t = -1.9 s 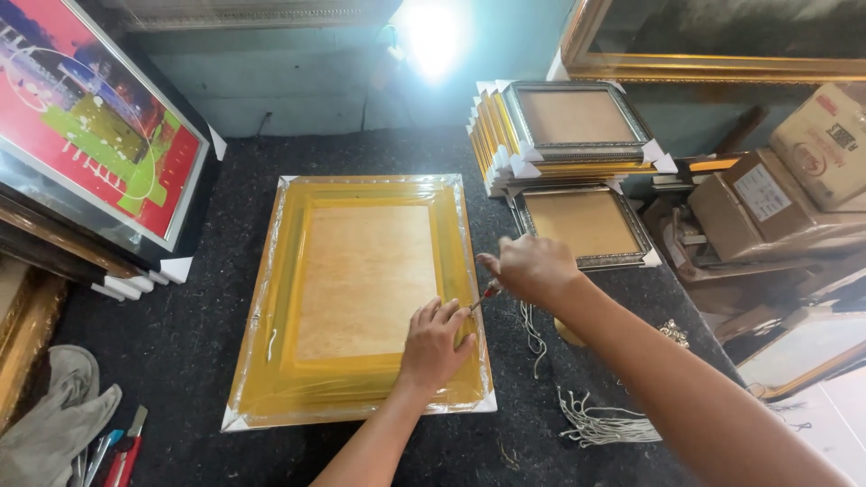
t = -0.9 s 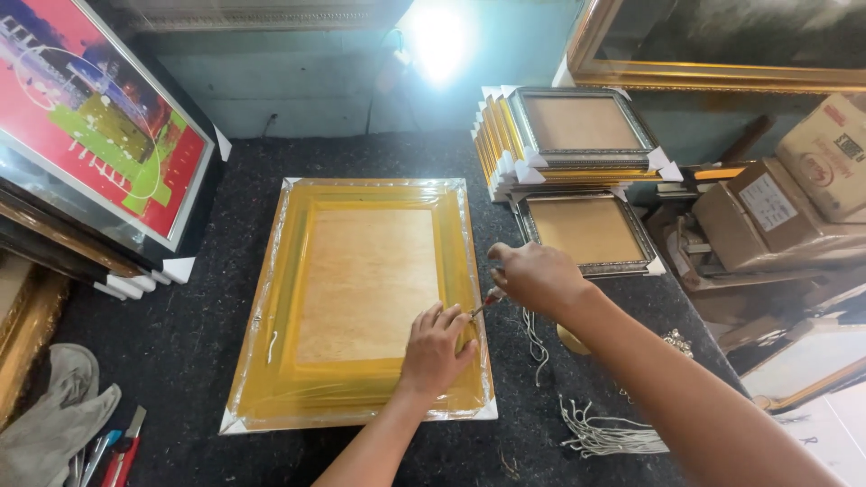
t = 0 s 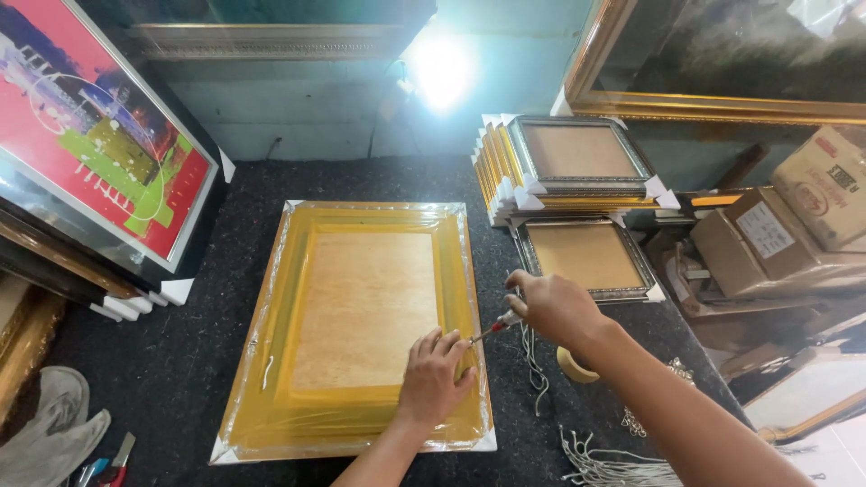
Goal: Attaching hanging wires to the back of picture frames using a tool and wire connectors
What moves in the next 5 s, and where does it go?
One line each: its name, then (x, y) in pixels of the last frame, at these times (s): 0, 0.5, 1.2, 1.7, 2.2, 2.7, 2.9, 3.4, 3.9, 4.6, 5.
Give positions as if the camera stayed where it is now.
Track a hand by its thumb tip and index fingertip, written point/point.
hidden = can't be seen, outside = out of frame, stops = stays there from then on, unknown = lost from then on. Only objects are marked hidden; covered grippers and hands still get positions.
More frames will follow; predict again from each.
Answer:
screwdriver with clear and red handle: (501, 325) (486, 306) (491, 309) (492, 316) (499, 312) (490, 309) (485, 318) (497, 324) (502, 316) (534, 362) (530, 353)
right hand: (508, 298)/(511, 287) (502, 329)/(482, 269) (532, 306)/(492, 305) (496, 313)/(498, 290) (502, 293)/(531, 312) (520, 317)/(483, 307) (496, 298)/(520, 314) (489, 295)/(515, 300) (516, 325)/(506, 300) (521, 384)/(534, 388) (483, 356)/(486, 340)

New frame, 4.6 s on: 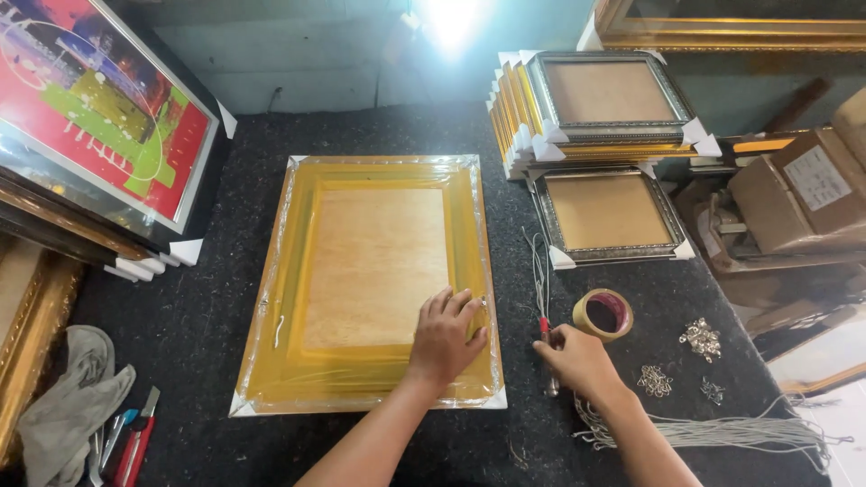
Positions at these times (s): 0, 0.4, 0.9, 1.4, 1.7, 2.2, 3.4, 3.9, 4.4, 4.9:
small metal hanger clip: (483, 300) (482, 301) (477, 297) (468, 332) (460, 353) (447, 363) (363, 395) (464, 377) (617, 390) (640, 383)
small dark screw: hidden hidden hidden hidden hidden hidden (386, 374) (533, 352) (719, 383) (737, 375)
left hand: (484, 329)/(480, 301) (483, 328)/(480, 301) (473, 312)/(471, 285) (470, 333)/(468, 326) (460, 352)/(452, 352) (446, 362)/(437, 365) (366, 395)/(354, 389) (466, 374)/(454, 368) (622, 395)/(610, 385) (643, 380)/(633, 371)
right hand: (535, 343)/(548, 347) (496, 315)/(500, 298) (480, 303)/(485, 303) (469, 338)/(470, 337) (461, 360)/(465, 361) (442, 368)/(451, 365) (385, 383)/(386, 376) (539, 355)/(534, 345) (726, 395)/(720, 385) (755, 378)/(738, 370)

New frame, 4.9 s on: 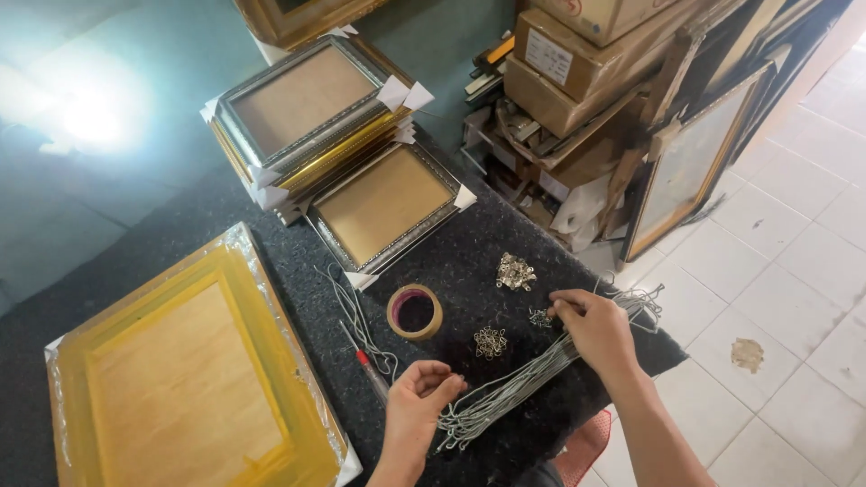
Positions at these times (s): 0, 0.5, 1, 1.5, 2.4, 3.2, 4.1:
small metal hanger clip: (461, 380) (381, 383) (233, 471) (179, 486) (180, 483) outside (217, 480)
left hand: (461, 376)/(452, 371) (372, 380)/(364, 385) (221, 475)/(216, 481) outside outside outside outside/(214, 475)
right hand: (560, 302)/(551, 298) (401, 367)/(394, 359) (244, 466)/(250, 471) (195, 474)/(207, 482) (213, 457)/(208, 466) (211, 476)/(216, 482) (234, 473)/(215, 469)

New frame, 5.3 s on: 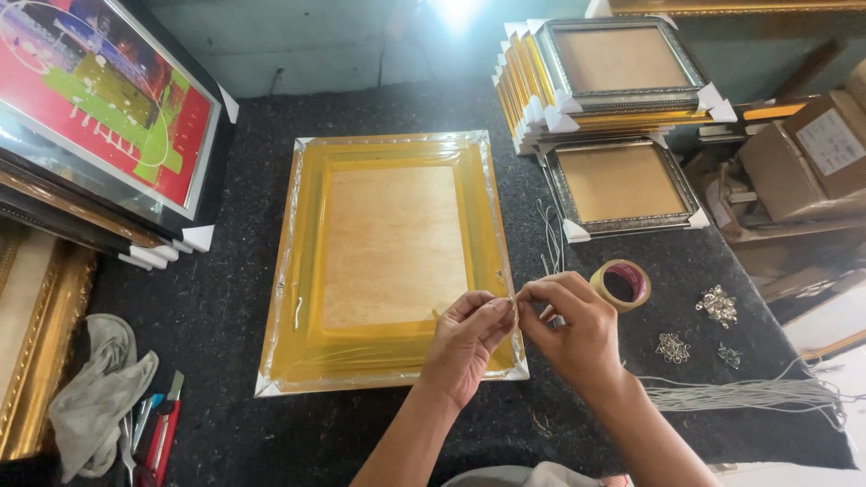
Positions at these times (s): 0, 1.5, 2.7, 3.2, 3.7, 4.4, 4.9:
ornate framed tulip picture with yellow-taped back: (394, 250) (394, 250) (394, 250) (394, 250) (394, 247) (403, 252) (376, 106)
small metal hanger clip: (516, 302) (740, 342) (747, 302) hidden hidden hidden hidden
left hand: (503, 305)/(495, 299) (670, 334)/(675, 328) (666, 317)/(660, 315) (553, 291)/(555, 324) (293, 337)/(270, 322) (243, 325)/(254, 346) outside/(98, 45)
right hand: (521, 301)/(521, 299) (744, 350)/(744, 343) (750, 304)/(754, 301) (700, 284)/(652, 308) (502, 305)/(522, 283) (616, 241)/(577, 236) outside

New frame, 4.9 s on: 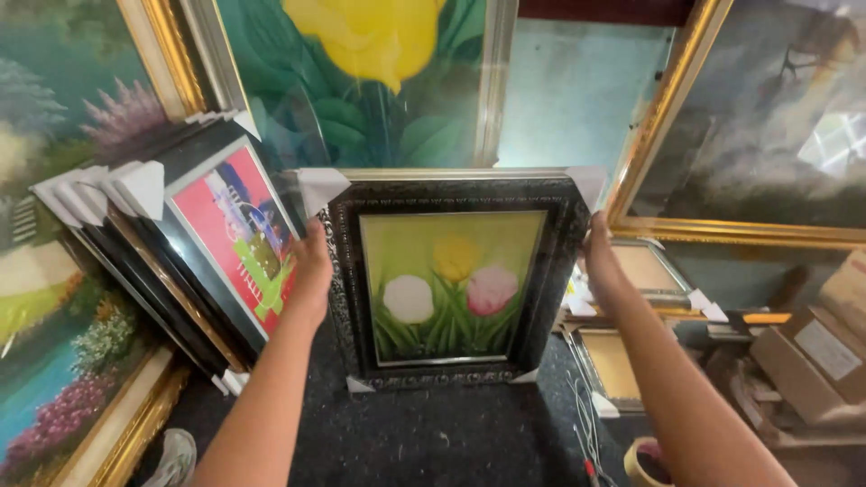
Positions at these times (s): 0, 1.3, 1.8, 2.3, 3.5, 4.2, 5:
ornate framed tulip picture with yellow-taped back: (447, 284) (262, 396) outside outside outside stops
left hand: (311, 216)/(301, 238) outside outside outside (394, 450)/(373, 416) (404, 479)/(386, 448) (400, 481)/(385, 452)
right hand: (603, 210)/(581, 223) (360, 255)/(367, 266) (109, 308)/(138, 312) (71, 327)/(114, 324) (516, 424)/(524, 418) (520, 467)/(523, 432) (523, 472)/(524, 438)

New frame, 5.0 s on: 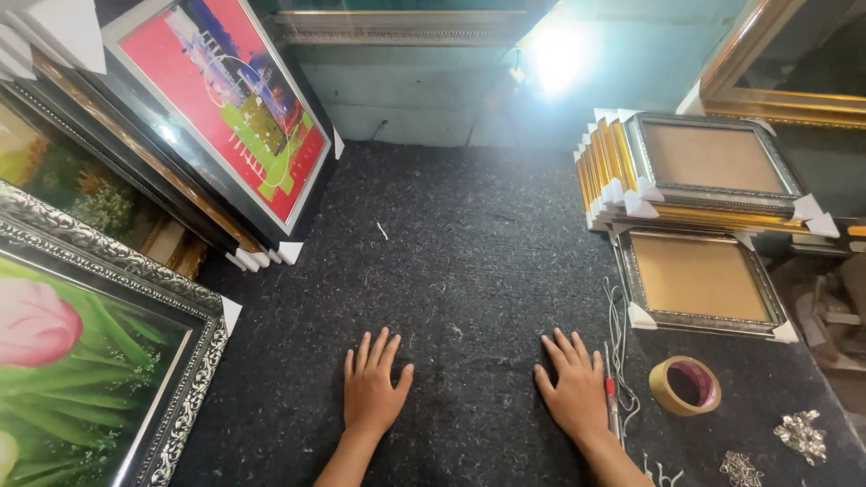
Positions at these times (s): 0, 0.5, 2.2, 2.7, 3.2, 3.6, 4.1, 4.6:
black-framed red and green abstract picture: (230, 108) (230, 108) (259, 97) (292, 101) (469, 194) (474, 270) (472, 280) (472, 283)
left hand: (410, 365)/(398, 337) (410, 365)/(397, 336) (201, 20)/(179, 11) (232, 21)/outside (368, 222)/(369, 191) (392, 353)/(407, 324) (412, 335)/(379, 308) (409, 343)/(377, 314)

